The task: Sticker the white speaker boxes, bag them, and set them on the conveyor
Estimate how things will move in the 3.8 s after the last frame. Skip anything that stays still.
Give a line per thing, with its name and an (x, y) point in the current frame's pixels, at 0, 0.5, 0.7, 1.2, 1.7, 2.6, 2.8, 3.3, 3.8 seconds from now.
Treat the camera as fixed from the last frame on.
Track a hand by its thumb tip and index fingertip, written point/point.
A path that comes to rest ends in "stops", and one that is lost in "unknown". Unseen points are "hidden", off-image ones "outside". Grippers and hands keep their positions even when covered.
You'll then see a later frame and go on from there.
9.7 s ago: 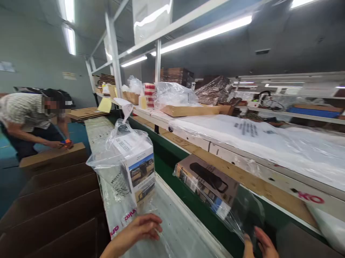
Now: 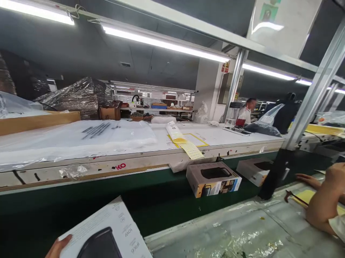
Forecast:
white speaker box: (105, 237) (133, 236) (135, 240) (144, 252) (144, 252) (144, 252) (144, 252) outside outside
right hand: (185, 248)/(174, 223) outside/(164, 215) unknown

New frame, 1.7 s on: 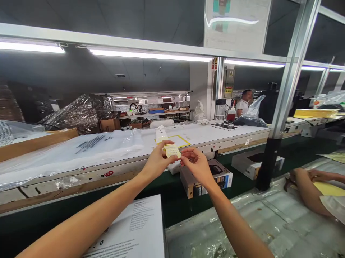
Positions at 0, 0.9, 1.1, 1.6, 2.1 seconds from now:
white speaker box: (132, 231) (132, 231) (132, 231) outside outside
left hand: (181, 156)/(174, 144) (176, 156)/(174, 145) (166, 162)/(166, 145) outside/(93, 219) outside/(91, 225)
right hand: (181, 157)/(182, 154) (182, 158)/(183, 159) (173, 164)/(178, 165) (105, 240)/(107, 245) (102, 243)/(107, 247)

